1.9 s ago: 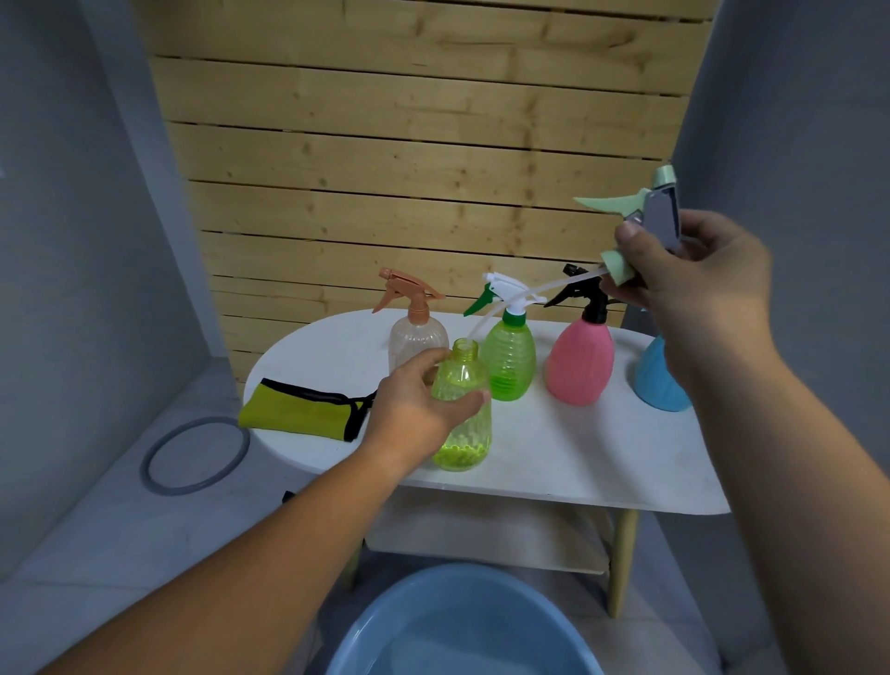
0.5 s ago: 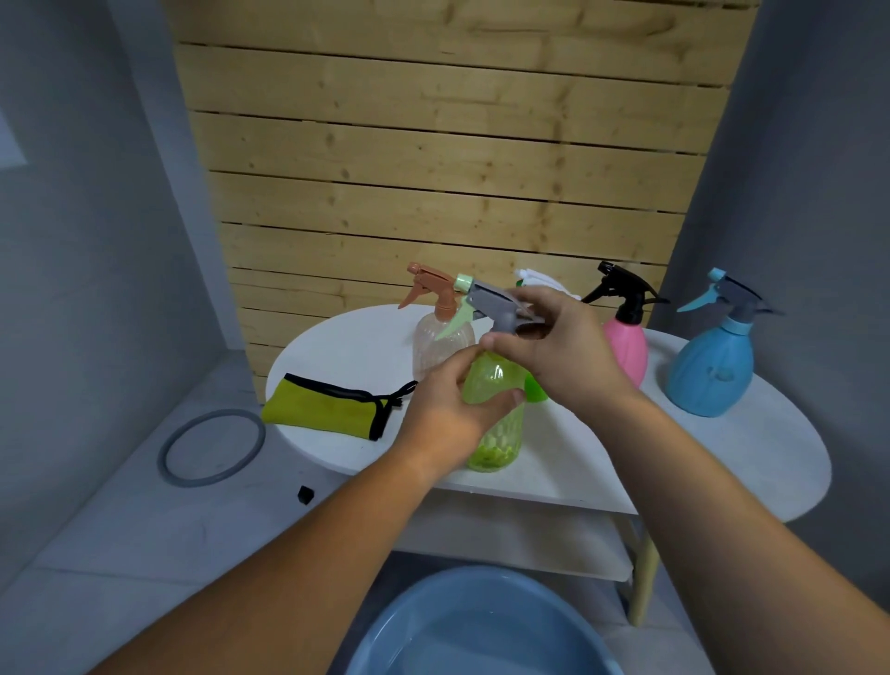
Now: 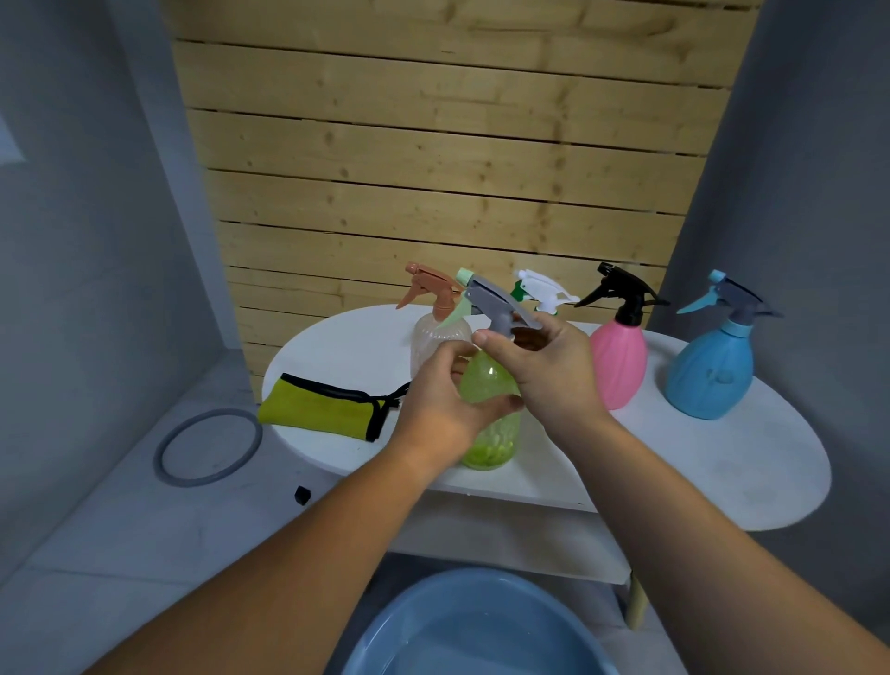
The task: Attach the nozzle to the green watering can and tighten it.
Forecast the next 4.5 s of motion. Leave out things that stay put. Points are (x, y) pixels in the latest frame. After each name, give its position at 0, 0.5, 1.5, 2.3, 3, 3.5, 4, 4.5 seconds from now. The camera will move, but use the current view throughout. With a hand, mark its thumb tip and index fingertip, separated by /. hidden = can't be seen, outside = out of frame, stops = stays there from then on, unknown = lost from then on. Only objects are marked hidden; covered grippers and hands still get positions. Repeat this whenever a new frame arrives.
gray and mint spray nozzle: (491, 301) (497, 299) (503, 314) (497, 306) stops
left hand: (522, 398)/(486, 348) (534, 393)/(490, 348) (518, 391)/(503, 348) (457, 313)/(492, 352) (509, 402)/(495, 363) (529, 404)/(491, 357) stops
right hand: (476, 335)/(489, 320) (488, 344)/(494, 324) (483, 342)/(513, 325) (497, 344)/(500, 328) stops

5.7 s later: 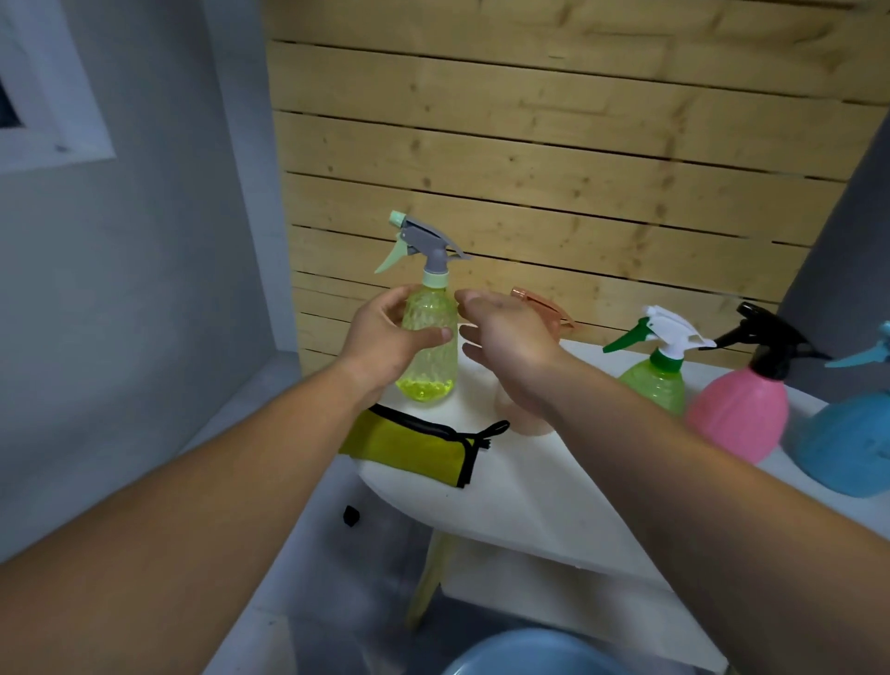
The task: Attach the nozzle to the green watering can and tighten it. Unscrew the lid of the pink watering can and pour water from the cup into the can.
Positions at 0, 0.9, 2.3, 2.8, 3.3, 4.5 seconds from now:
gray and mint spray nozzle: (424, 242) (435, 262) stops
clear pink ribbed spray bottle: (526, 411) (526, 411) (536, 387) (556, 416) (721, 605) (709, 601)
salmon-colored spray nozzle: (544, 310) (544, 310) (544, 312) (588, 315) (754, 428) (731, 437)
left hand: (448, 340)/(431, 300) (457, 348)/(441, 309) (545, 378)/(528, 365) (579, 415)/(540, 364) outside/(669, 518) (746, 631)/(687, 546)
right hand: (459, 290)/(447, 292) (467, 314)/(462, 309) (543, 335)/(546, 329) (579, 341)/(584, 338) (744, 489)/(731, 488) (747, 478)/(703, 471)

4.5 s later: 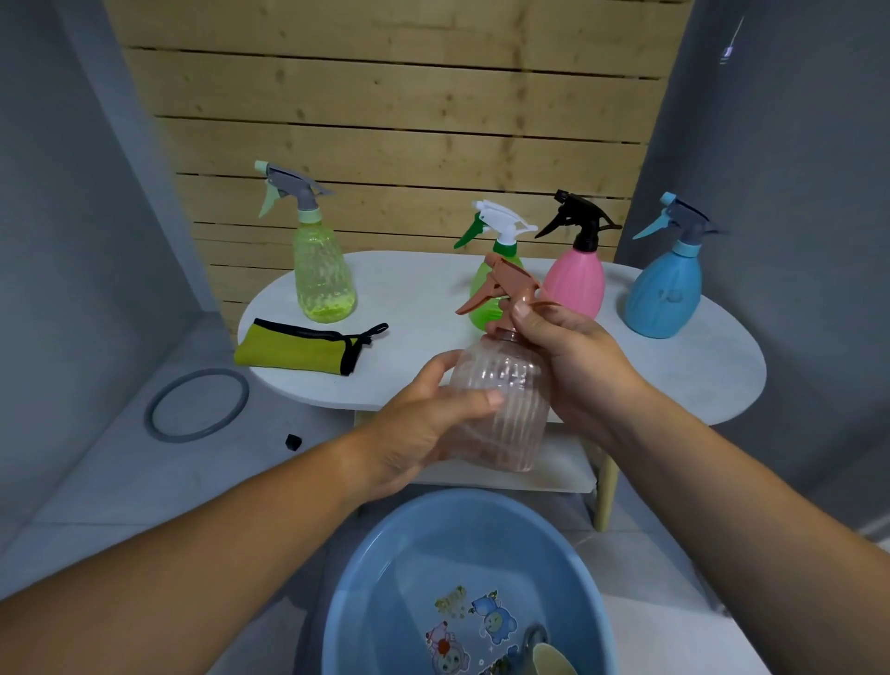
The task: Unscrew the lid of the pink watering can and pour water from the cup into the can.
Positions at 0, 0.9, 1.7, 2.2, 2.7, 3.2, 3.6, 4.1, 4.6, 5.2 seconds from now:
clear pink ribbed spray bottle: (498, 401) (433, 426) (381, 401) (428, 407) (445, 419) (476, 521) (457, 611) (453, 634) (444, 642) (420, 615)
salmon-colored spray nozzle: (508, 284) (521, 285) (536, 342) (533, 345) (535, 347) (534, 356) stops
cream cup with gold handle: (548, 661) (548, 661) (548, 661) (548, 661) (548, 661) (548, 661) (548, 661) (527, 674) outside (474, 644)
left hand: (499, 402)/(490, 371) (465, 429)/(453, 399) (413, 393)/(402, 380) (461, 406)/(430, 376) (470, 421)/(438, 381) (505, 554)/(480, 470) (480, 644)/(454, 569) (466, 664)/(447, 596) outside/(437, 608) (444, 637)/(411, 580)
right hand: (511, 308)/(495, 314) (518, 300)/(501, 304) (528, 352)/(511, 349) (516, 341)/(517, 354) (519, 343)/(530, 358) (536, 455)/(540, 494) (532, 616)/(525, 615) (526, 631)/(530, 633) outside outside/(517, 671)

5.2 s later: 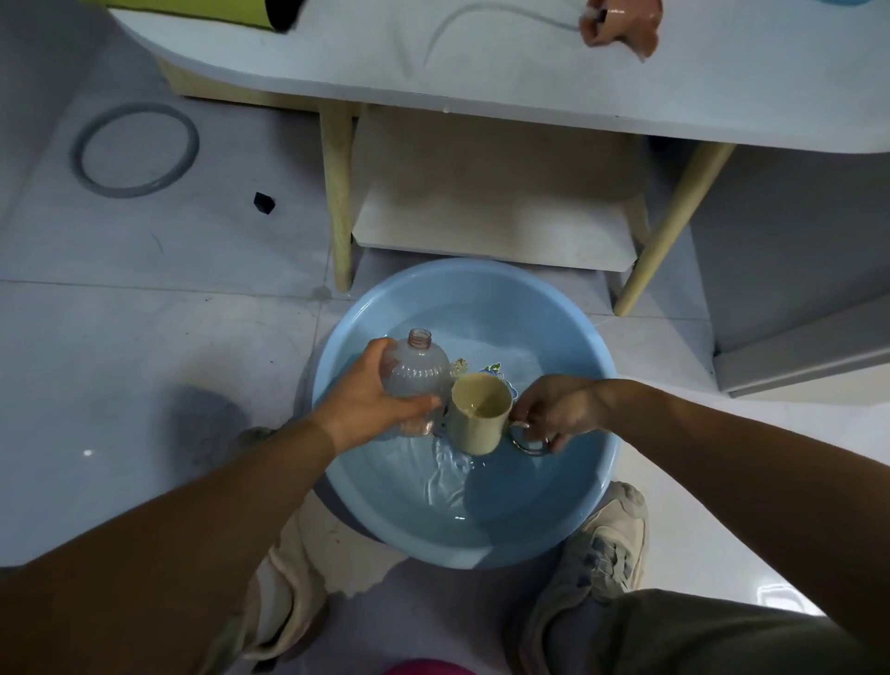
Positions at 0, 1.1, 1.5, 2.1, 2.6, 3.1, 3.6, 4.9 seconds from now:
clear pink ribbed spray bottle: (416, 381) (426, 385) (423, 384) (428, 377) (458, 361) stops
cream cup with gold handle: (478, 412) (488, 356) (485, 354) (477, 325) (494, 305) (505, 303) (502, 297) (501, 284)
left hand: (442, 402)/(407, 349) (445, 416)/(413, 350) (442, 415)/(411, 352) (444, 411)/(412, 344) (488, 403)/(447, 321) stops
right hand: (534, 440)/(516, 432) (512, 368)/(505, 369) (512, 368)/(506, 368) (550, 326)/(540, 329) (595, 289)/(579, 288) (592, 288)/(576, 287) (588, 283)/(575, 277) (587, 284)/(572, 273)

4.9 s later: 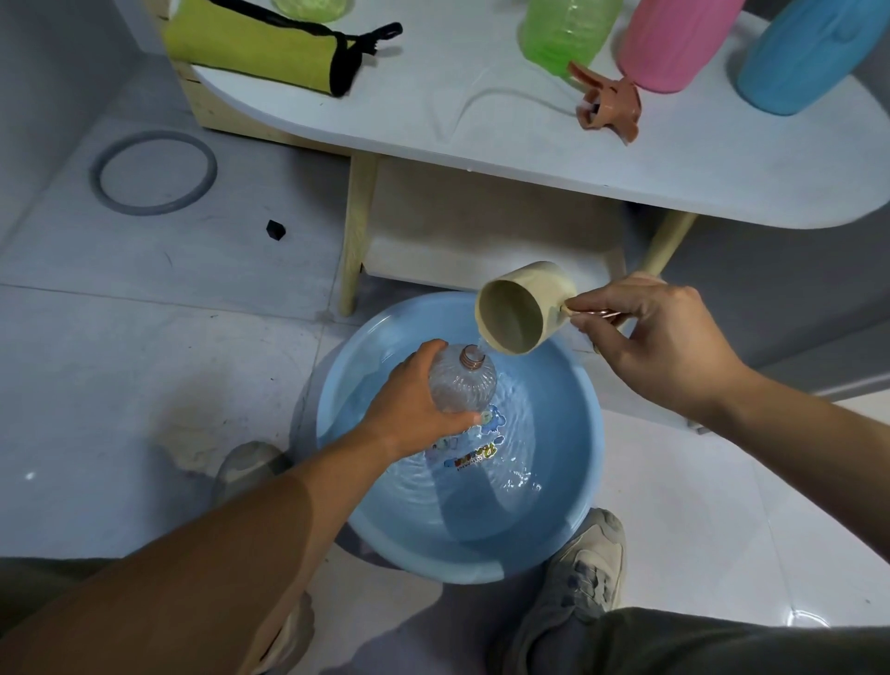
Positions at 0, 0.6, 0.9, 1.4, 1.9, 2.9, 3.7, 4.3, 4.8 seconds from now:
clear pink ribbed spray bottle: (462, 381) (461, 383) (461, 384) (461, 385) (459, 385) (412, 385) (416, 388) (429, 387) (459, 386)
cream cup with gold handle: (524, 308) (521, 305) (520, 302) (514, 299) (497, 305) (485, 389) (476, 395) (503, 348) (514, 329)
left hand: (487, 418)/(449, 345) (484, 419)/(449, 346) (486, 421)/(449, 347) (484, 424)/(447, 351) (483, 422)/(445, 351) (434, 415)/(401, 351) (440, 416)/(404, 353) (449, 418)/(416, 355) (484, 424)/(449, 349)
right hand: (580, 317)/(567, 307) (576, 320)/(564, 310) (575, 321)/(563, 307) (567, 322)/(552, 311) (552, 333)/(539, 326) (499, 397)/(489, 392) (502, 395)/(493, 400) (553, 353)/(545, 352) (577, 331)/(566, 331)

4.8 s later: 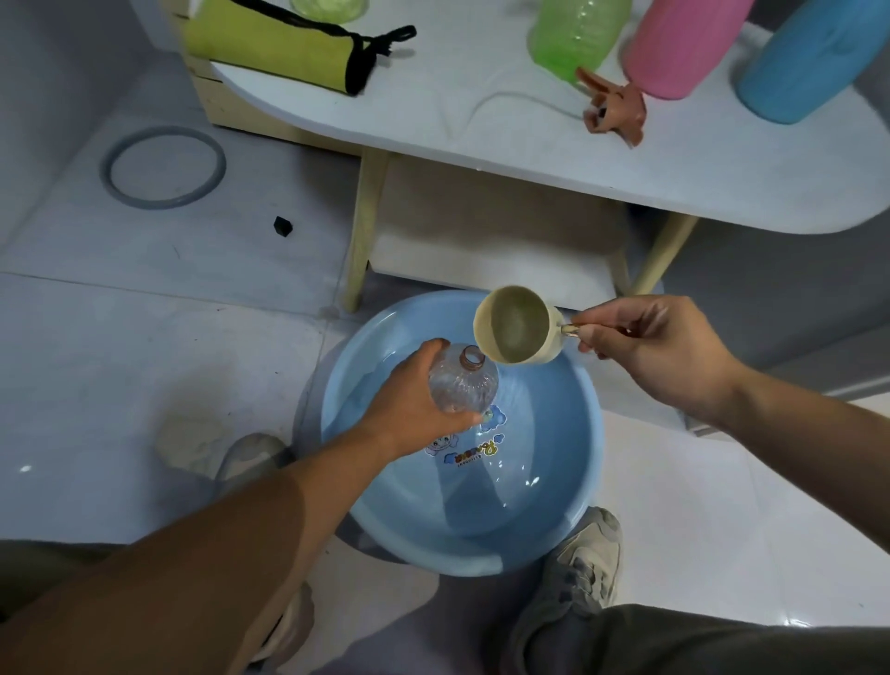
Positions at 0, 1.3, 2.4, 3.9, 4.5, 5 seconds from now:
clear pink ribbed spray bottle: (463, 381) (459, 381) (458, 382) (458, 384) (428, 386) (428, 383)
cream cup with gold handle: (519, 326) (522, 315) (517, 308) (496, 304) (495, 375) (490, 388)
left hand: (487, 419)/(453, 345) (482, 417)/(447, 344) (478, 419)/(446, 346) (478, 421)/(444, 349) (448, 418)/(417, 354) (450, 412)/(417, 349)
right hand: (581, 328)/(570, 328) (577, 322)/(564, 314) (571, 323)/(558, 313) (548, 336)/(536, 331) (520, 372)/(517, 382) (502, 396)/(496, 394)

